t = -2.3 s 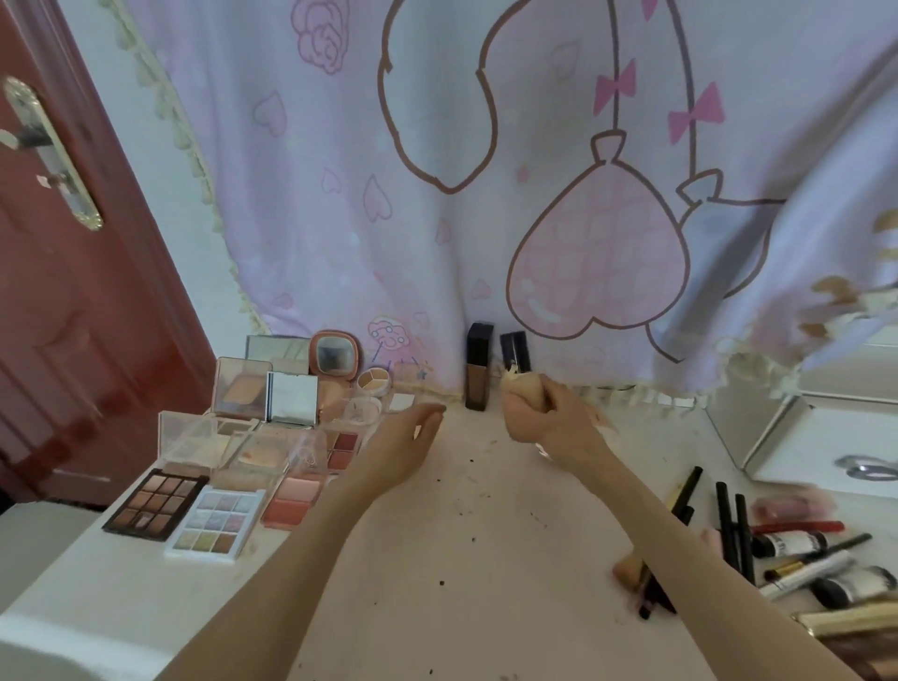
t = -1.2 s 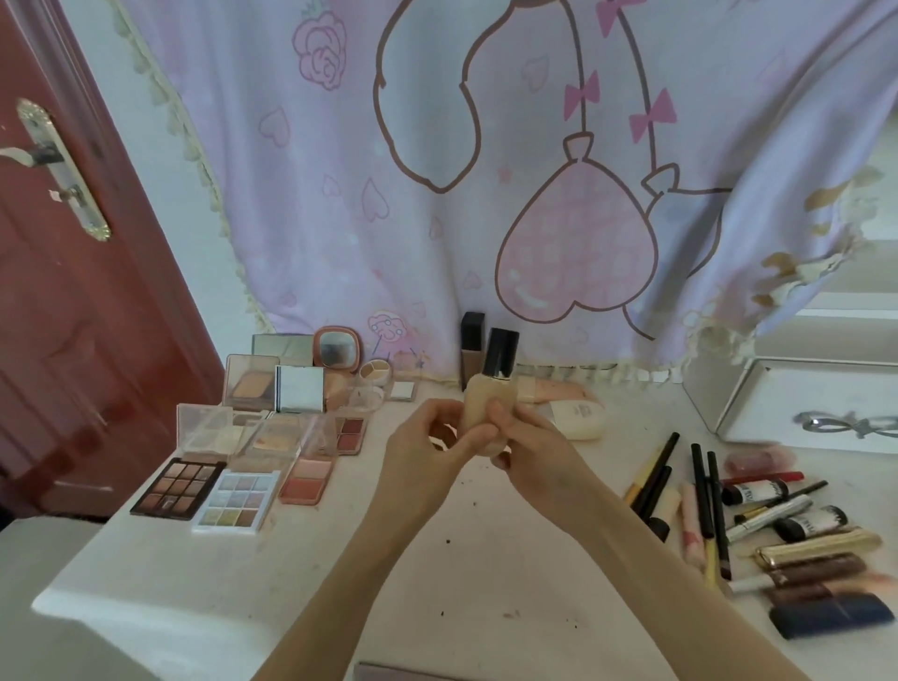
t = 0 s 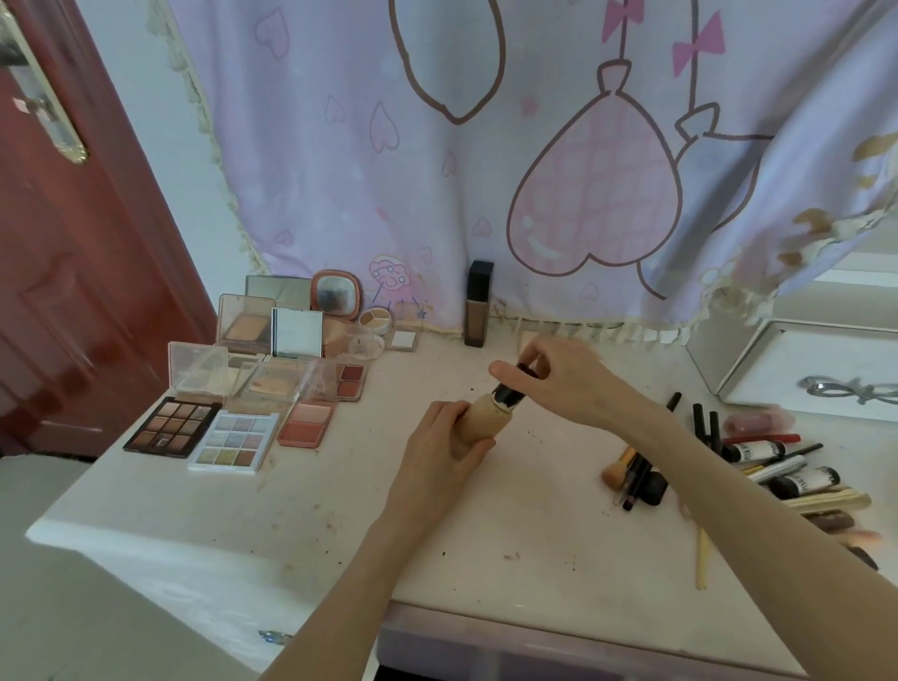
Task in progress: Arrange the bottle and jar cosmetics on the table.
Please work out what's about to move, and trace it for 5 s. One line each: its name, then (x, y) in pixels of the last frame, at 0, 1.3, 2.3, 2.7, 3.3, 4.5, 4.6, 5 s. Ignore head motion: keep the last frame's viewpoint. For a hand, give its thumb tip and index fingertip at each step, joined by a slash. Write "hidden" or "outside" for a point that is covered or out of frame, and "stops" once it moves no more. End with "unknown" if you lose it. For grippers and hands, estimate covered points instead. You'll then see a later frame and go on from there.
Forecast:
black cap with applicator wand: (514, 388) (516, 388) (537, 380) (534, 380) (521, 357) (519, 373) (523, 369) (526, 358)
right hand: (491, 368)/(518, 373) (504, 381)/(512, 374) (530, 373)/(523, 372) (524, 372)/(525, 374) (504, 351)/(509, 356) (504, 375)/(508, 374) (508, 370)/(511, 367) (513, 355)/(515, 357)

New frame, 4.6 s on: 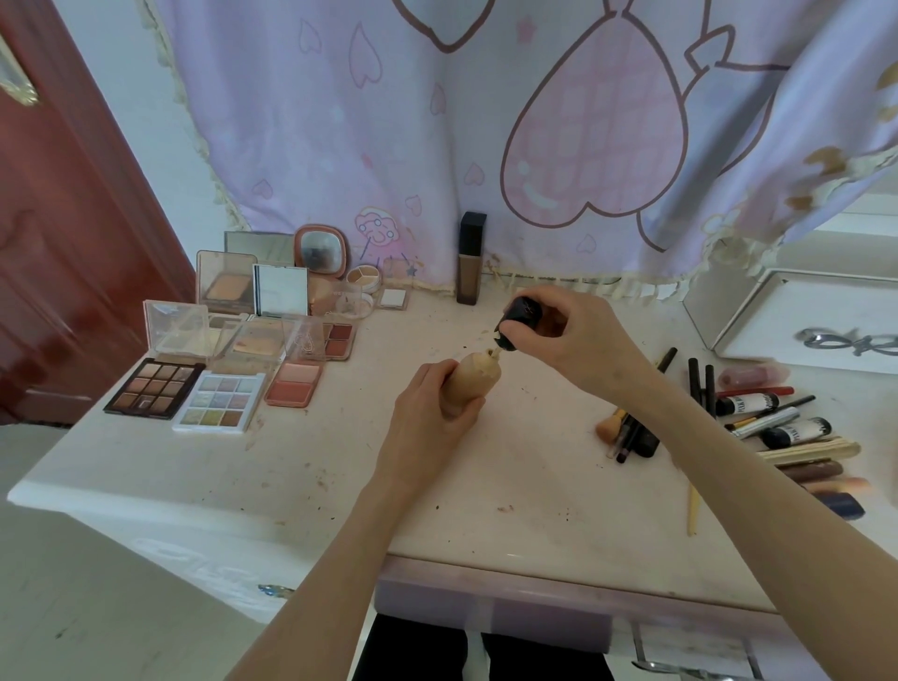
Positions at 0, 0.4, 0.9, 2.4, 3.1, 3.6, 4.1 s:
black cap with applicator wand: (518, 322) (521, 310) (536, 314) (545, 313) (557, 305) (557, 306) (570, 301)
right hand: (502, 322)/(505, 320) (508, 307)/(509, 309) (520, 313)/(522, 314) (532, 314)/(530, 308) (544, 306)/(538, 300) (544, 304)/(538, 299) (561, 297)/(551, 294)

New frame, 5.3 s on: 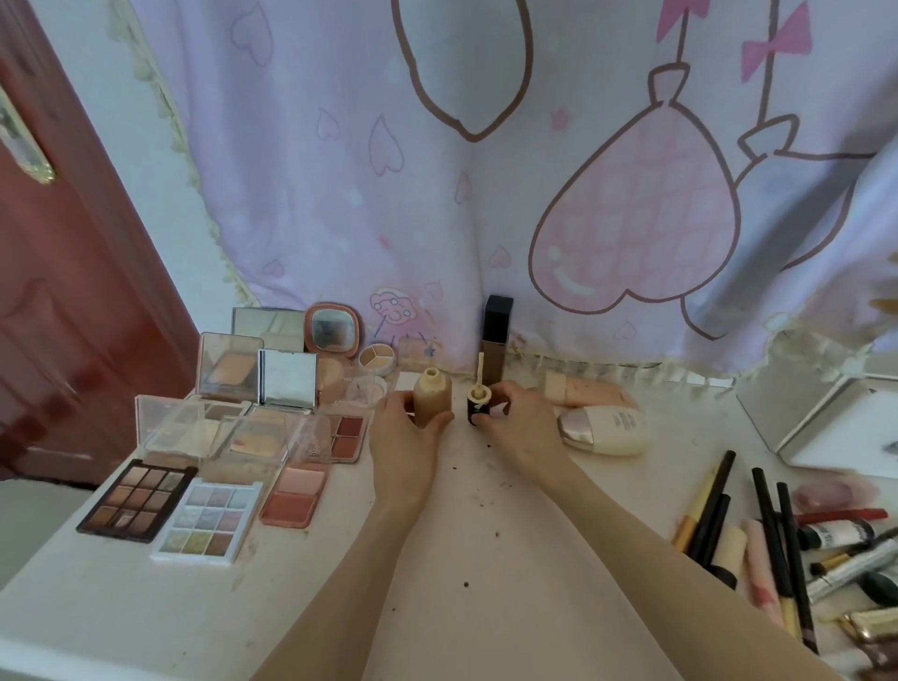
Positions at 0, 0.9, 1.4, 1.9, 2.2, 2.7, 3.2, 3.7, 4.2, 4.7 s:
beige foundation bottle: (432, 396) (438, 378) stops
brown square pump bottle: (492, 361) (492, 361) (493, 361) (531, 359) (593, 401) (584, 584) (613, 575) (635, 461) (569, 377) (565, 377)
black square cap: (497, 317) (497, 317) (497, 317) (546, 308) (587, 317) (538, 498) (533, 475) (482, 440) (503, 406) (524, 387)
left hand: (448, 409)/(425, 399) (442, 390)/(427, 377) (416, 432)/(418, 402) (423, 437)/(427, 405) (447, 394)/(455, 377) (544, 449)/(541, 446) (528, 423)/(537, 433) (490, 445)/(466, 411) (495, 412)/(485, 383) (510, 395)/(515, 374)
right hand: (473, 411)/(480, 392) (467, 396)/(473, 381) (485, 358)/(499, 335) (521, 347)/(534, 332) (567, 367)/(567, 356) (509, 498)/(517, 510) (517, 494)/(522, 493) (588, 426)/(581, 405) (541, 367)/(550, 346) (539, 379)/(539, 354)

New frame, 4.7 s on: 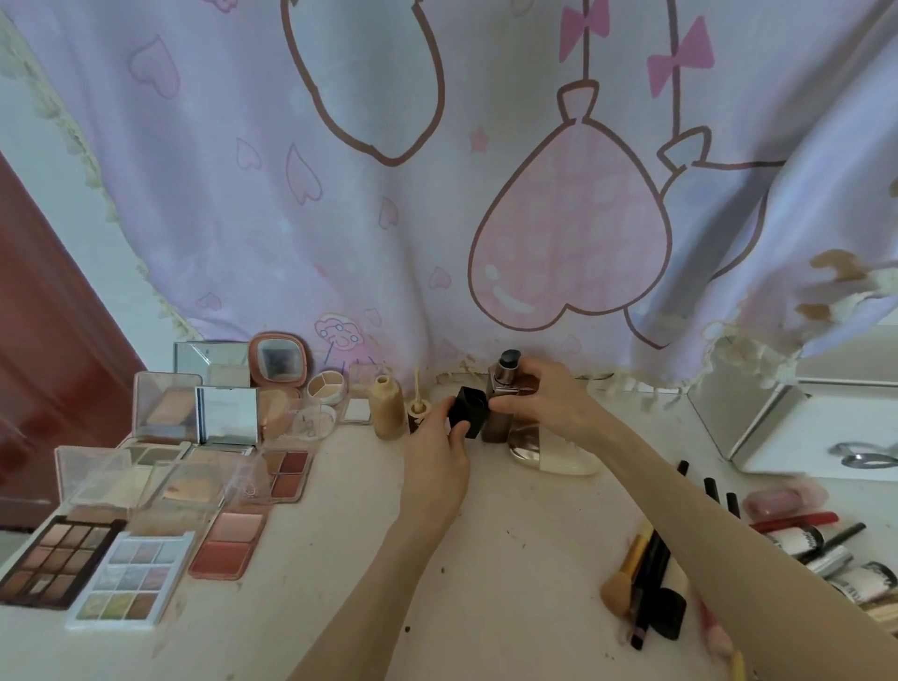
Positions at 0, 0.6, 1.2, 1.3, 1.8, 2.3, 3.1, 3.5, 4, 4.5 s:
cream oval bottle: (565, 454) (565, 454) (565, 454) (565, 454) (565, 462) (564, 467) (574, 515) (624, 563) (620, 540) (586, 434)
silver rounded cap: (523, 445) (523, 445) (523, 445) (523, 445) (523, 445) (522, 446) (499, 479) (541, 504) (547, 497) (504, 485)
left hand: (458, 419)/(463, 396) (449, 422)/(474, 402) (460, 427)/(466, 400) (471, 434)/(477, 412) (477, 485)/(486, 459) (478, 465)/(486, 420) (495, 407)/(493, 490) (550, 465)/(573, 467) (555, 499)/(571, 474) (514, 478)/(505, 460)
right hand: (486, 400)/(485, 374) (485, 409)/(483, 372) (540, 401)/(544, 385) (538, 429)/(549, 406) (567, 473)/(565, 436) (552, 484)/(544, 440) (518, 525)/(511, 478) (590, 521)/(551, 511) (588, 515)/(566, 505) (575, 432)/(591, 411)

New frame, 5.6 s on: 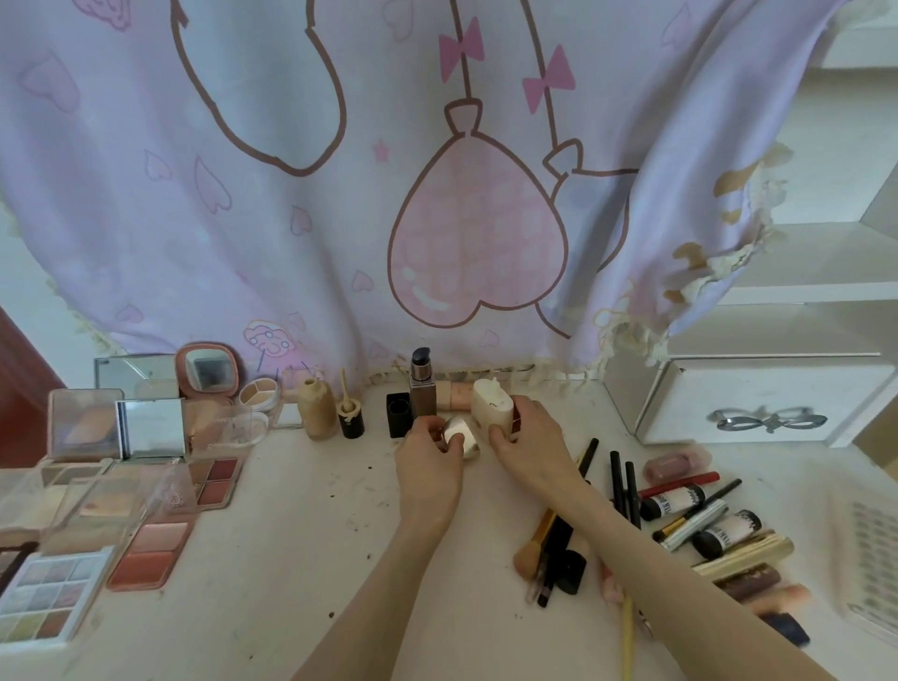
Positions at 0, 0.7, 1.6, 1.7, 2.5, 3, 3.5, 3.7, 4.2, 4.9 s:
peach cosmetic tube: (460, 397) (460, 397) (460, 397) (460, 397) (495, 395) (498, 400) (573, 406) (575, 436) (615, 469) (561, 473)
small cream tube cap: (442, 396) (442, 396) (442, 396) (442, 396) (442, 396) (456, 387) (533, 383) (522, 421) (541, 446) (509, 451)
left hand: (456, 429)/(442, 414) (462, 438)/(450, 414) (457, 443)/(464, 421) (460, 442)/(464, 421) (465, 466)/(452, 420) (469, 469)/(455, 427) (454, 472)/(459, 451) (498, 462)/(485, 411) (531, 447)/(557, 428) (493, 436)/(510, 401)
right hand: (491, 422)/(500, 395) (488, 424)/(492, 386) (483, 423)/(489, 387) (484, 426)/(490, 390) (503, 403)/(492, 380) (495, 413)/(507, 396) (564, 418)/(575, 397) (586, 437)/(581, 418) (628, 473)/(575, 462) (526, 492)/(542, 483)

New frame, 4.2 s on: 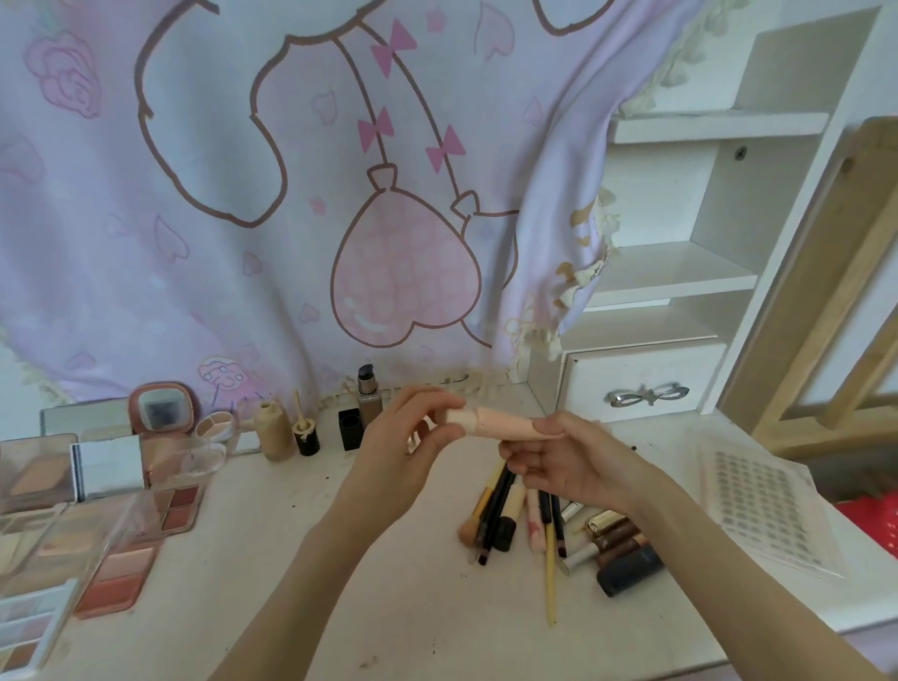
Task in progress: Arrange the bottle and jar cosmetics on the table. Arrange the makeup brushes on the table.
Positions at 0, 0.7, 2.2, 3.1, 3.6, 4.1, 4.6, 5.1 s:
peach cosmetic tube: (511, 425) (481, 443) (524, 412) (504, 418) (507, 417) (511, 417) (523, 427) (523, 427)
small cream tube cap: (460, 420) (439, 432) (455, 446) (476, 422) stops
yellow-handled powder brush: (483, 504) (483, 504) (483, 504) (483, 504) (483, 504) (483, 504) (480, 499) (454, 506)
left hand: (454, 424)/(469, 402) (426, 421)/(436, 391) (452, 441)/(451, 418) (468, 416)/(465, 422) (469, 418)/(460, 412) (464, 438)/(464, 409) (473, 500)/(467, 481) (441, 506)/(438, 498)
right hand: (526, 432)/(493, 435) (459, 468)/(472, 459) (512, 428)/(512, 402) (506, 423)/(507, 419) (527, 428)/(513, 417) (531, 423)/(518, 406) (500, 489)/(487, 461) (550, 487)/(540, 477)

